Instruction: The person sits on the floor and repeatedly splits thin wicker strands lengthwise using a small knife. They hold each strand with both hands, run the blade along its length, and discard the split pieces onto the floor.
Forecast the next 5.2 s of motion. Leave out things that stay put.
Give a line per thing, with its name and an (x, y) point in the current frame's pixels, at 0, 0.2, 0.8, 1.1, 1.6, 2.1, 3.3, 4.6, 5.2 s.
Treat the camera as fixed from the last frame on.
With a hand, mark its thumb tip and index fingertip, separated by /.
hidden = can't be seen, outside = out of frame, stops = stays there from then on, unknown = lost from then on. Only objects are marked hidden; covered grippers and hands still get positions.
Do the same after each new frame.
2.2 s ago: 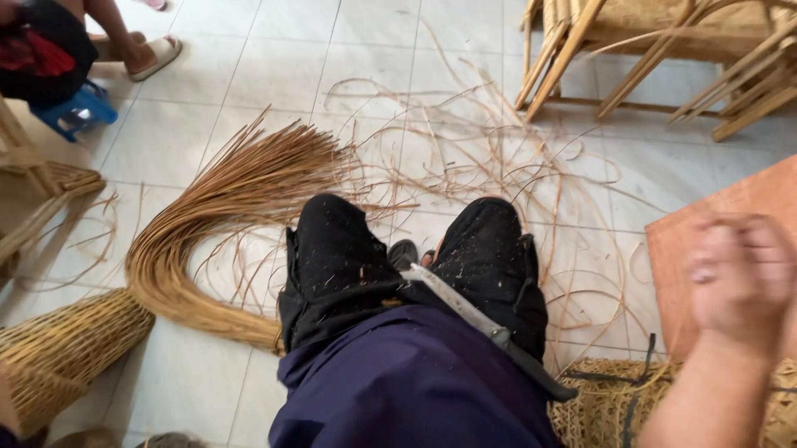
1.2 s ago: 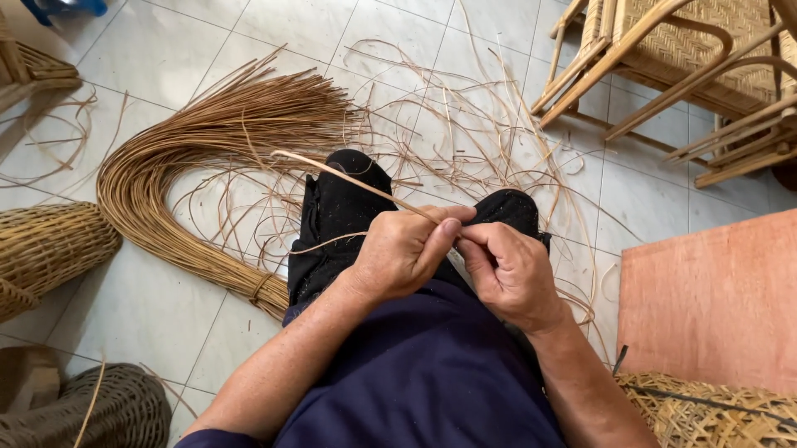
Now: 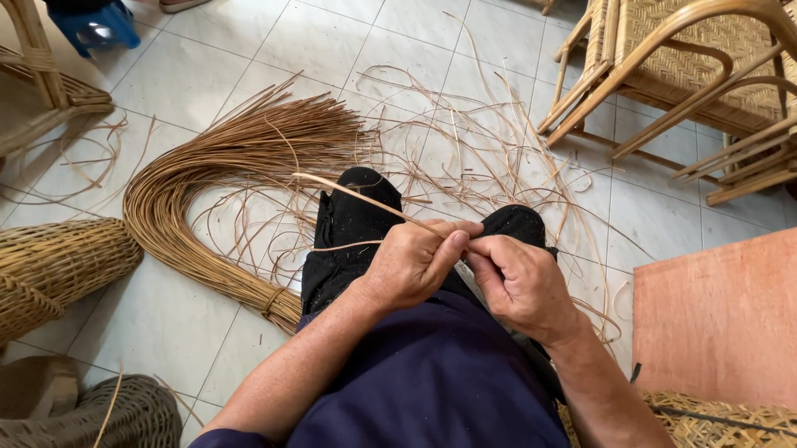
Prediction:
long thin wicker strand: (417, 223) (417, 230) (457, 233) (437, 206) (438, 224) (491, 224) (438, 219) (476, 228) (439, 245)
left hand: (462, 235)/(484, 229) (451, 230)/(470, 224) (457, 233)/(464, 210) (473, 222)/(486, 222) (431, 209)/(448, 201) (425, 240)/(431, 229) (421, 199)/(443, 196) (465, 231)/(470, 219) (483, 245)/(502, 236)
right hand: (470, 253)/(466, 255) (473, 254)/(465, 255) (479, 244)/(474, 244) (475, 249)/(474, 251) (510, 263)/(503, 258) (561, 239)/(561, 238) (502, 261)/(496, 258) (529, 243)/(520, 247) (492, 257)/(486, 263)

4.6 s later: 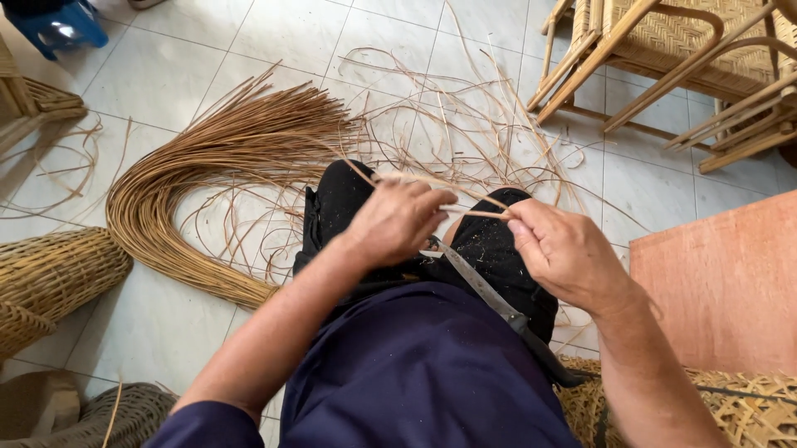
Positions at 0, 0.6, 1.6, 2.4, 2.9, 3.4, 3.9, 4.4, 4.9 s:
long thin wicker strand: (461, 209) (423, 230) (408, 219) (396, 224) (426, 233) (427, 204) (430, 231) (450, 214) (436, 234)
left hand: (449, 213)/(454, 200) (467, 227)/(487, 216) (458, 227)/(466, 243) (451, 236)/(458, 221) (464, 228)/(464, 224) (480, 238)/(465, 226) (413, 198)/(416, 207) (472, 242)/(450, 215) (416, 214)/(403, 225)
right hand: (515, 221)/(507, 226) (478, 238)/(472, 245) (456, 251)/(467, 258) (456, 257)/(451, 258) (491, 234)/(486, 234) (478, 237)/(465, 245) (492, 253)/(481, 255) (464, 237)/(467, 237) (484, 245)/(480, 252)

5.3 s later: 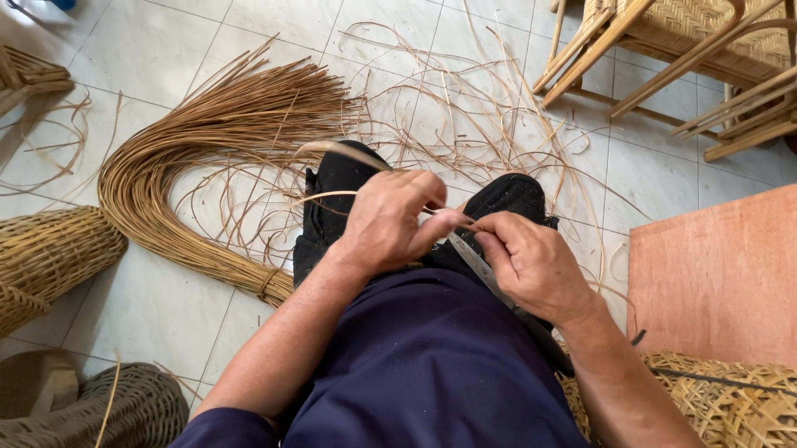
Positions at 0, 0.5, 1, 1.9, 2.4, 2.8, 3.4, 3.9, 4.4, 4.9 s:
long thin wicker strand: (455, 219) (458, 226) (458, 226) (451, 222) (467, 217) (451, 230) (456, 219) (441, 224) (463, 218) (449, 235)
left hand: (465, 215)/(440, 203) (449, 201)/(445, 213) (440, 193)/(431, 199) (415, 174)/(412, 188) (474, 213)/(456, 224) (410, 163)/(429, 193) (474, 217)/(461, 217) (392, 173)/(396, 182) (473, 224)/(459, 222) (429, 186)/(429, 196)
right hand: (479, 228)/(471, 232) (481, 231)/(474, 233) (479, 237)/(468, 228) (486, 244)/(482, 248) (470, 235)/(474, 244) (477, 248)/(474, 257) (462, 238)/(475, 252) (486, 244)/(486, 246) (476, 234)/(461, 241) (474, 248)/(462, 253)

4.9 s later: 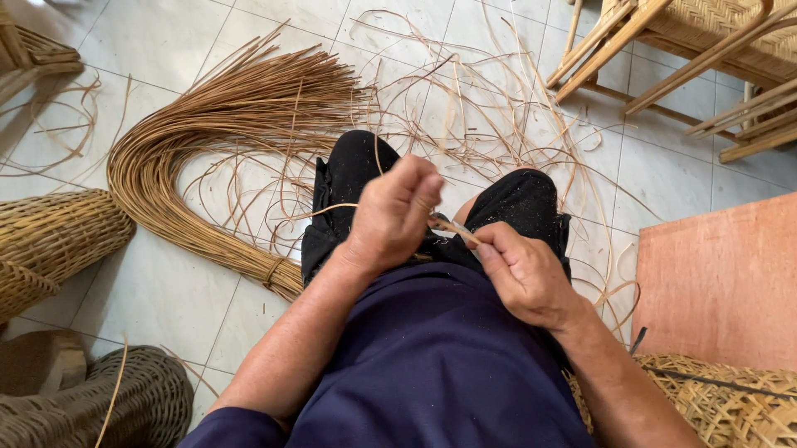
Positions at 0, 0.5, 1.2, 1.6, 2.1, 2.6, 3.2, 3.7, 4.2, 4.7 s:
long thin wicker strand: (458, 230) (470, 211) (467, 213) (464, 226) (432, 233) (473, 231) (492, 240) (472, 205) (488, 170) (514, 181)
black-handled knife: (471, 244) (471, 244) (471, 244) (471, 244) (471, 244) (471, 244) (471, 244) (526, 307) (606, 296) (544, 265)
left hand: (440, 179)/(439, 189) (469, 200)/(466, 200) (490, 222)/(482, 215) (451, 191)/(457, 205) (348, 125)/(356, 139) (443, 233)/(449, 242) (486, 248)/(484, 252) (468, 212)/(475, 211) (481, 176)/(480, 178) (502, 189)/(503, 188)
right hand: (483, 244)/(471, 249) (469, 236)/(463, 234) (480, 237)/(466, 254) (479, 232)/(460, 239) (476, 250)/(463, 254) (530, 230)/(512, 226) (522, 240)/(512, 229) (525, 326)/(525, 294) (591, 296)/(574, 269) (489, 294)/(515, 243)

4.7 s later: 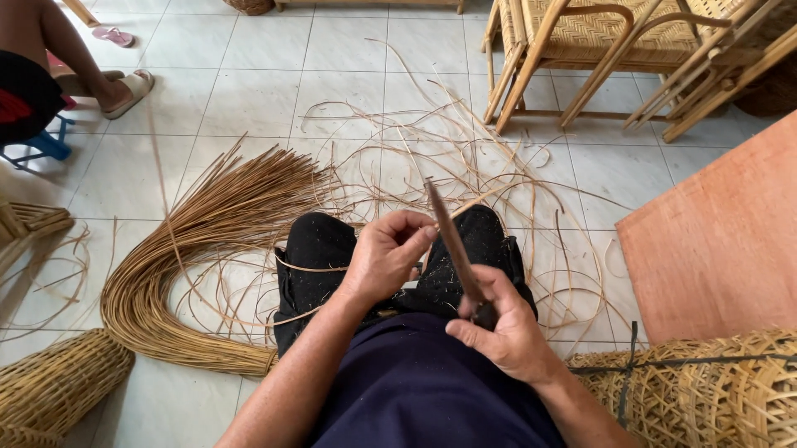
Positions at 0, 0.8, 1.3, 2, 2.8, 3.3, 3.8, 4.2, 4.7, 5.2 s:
long thin wicker strand: (442, 221) (430, 233) (396, 210) (393, 215) (430, 252) (415, 240) (370, 208) (413, 243) (424, 253) (431, 253)
black-handled knife: (471, 289) (432, 254) (450, 290) (480, 307) (411, 264) (406, 271) (463, 308) (429, 309) stops
left hand: (434, 231)/(435, 230) (427, 240)/(426, 243) (392, 218)/(390, 224) (387, 222)/(389, 223) (423, 258)/(420, 265) (409, 247)/(409, 253) (363, 213)/(365, 214) (407, 249)/(410, 249) (421, 258)/(424, 253) (423, 261)/(428, 262)
right hand: (448, 327)/(459, 274) (453, 285)/(462, 230) (474, 312)/(464, 278) (487, 324)/(477, 302) (451, 288)/(436, 253) (445, 298)/(430, 260) (483, 319)/(478, 294) (469, 286)/(469, 275) (428, 249)/(428, 245) (429, 250)/(431, 250)

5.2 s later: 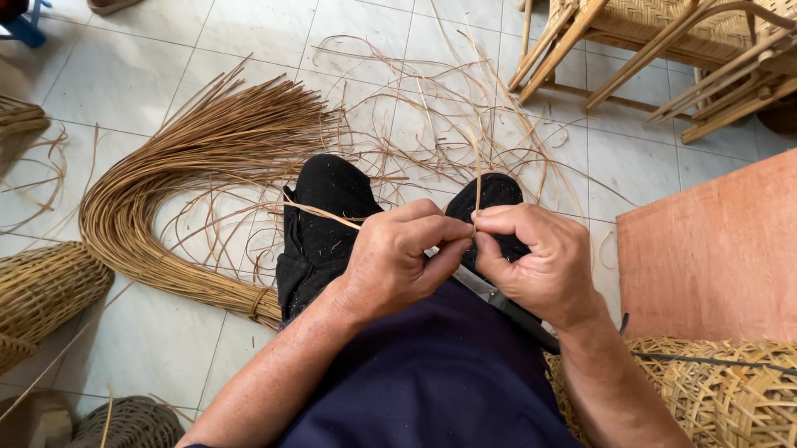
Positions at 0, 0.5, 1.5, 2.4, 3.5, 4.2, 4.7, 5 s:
long thin wicker strand: (474, 229) (474, 229) (478, 231) (480, 246) (475, 235) (460, 231) (475, 232) (463, 251)
left hand: (465, 236)/(470, 238) (469, 235)/(474, 237) (472, 241)/(477, 245) (472, 254)/(476, 251) (469, 239)/(465, 225) (449, 255)/(455, 252) (450, 263)/(451, 265) (471, 270)/(458, 261)
right hand: (471, 225)/(473, 225) (481, 229)/(474, 226) (482, 231)/(478, 226) (488, 236)/(490, 248) (483, 248)/(473, 246) (461, 259)/(447, 259) (470, 270)/(459, 270) (479, 273)/(464, 268)

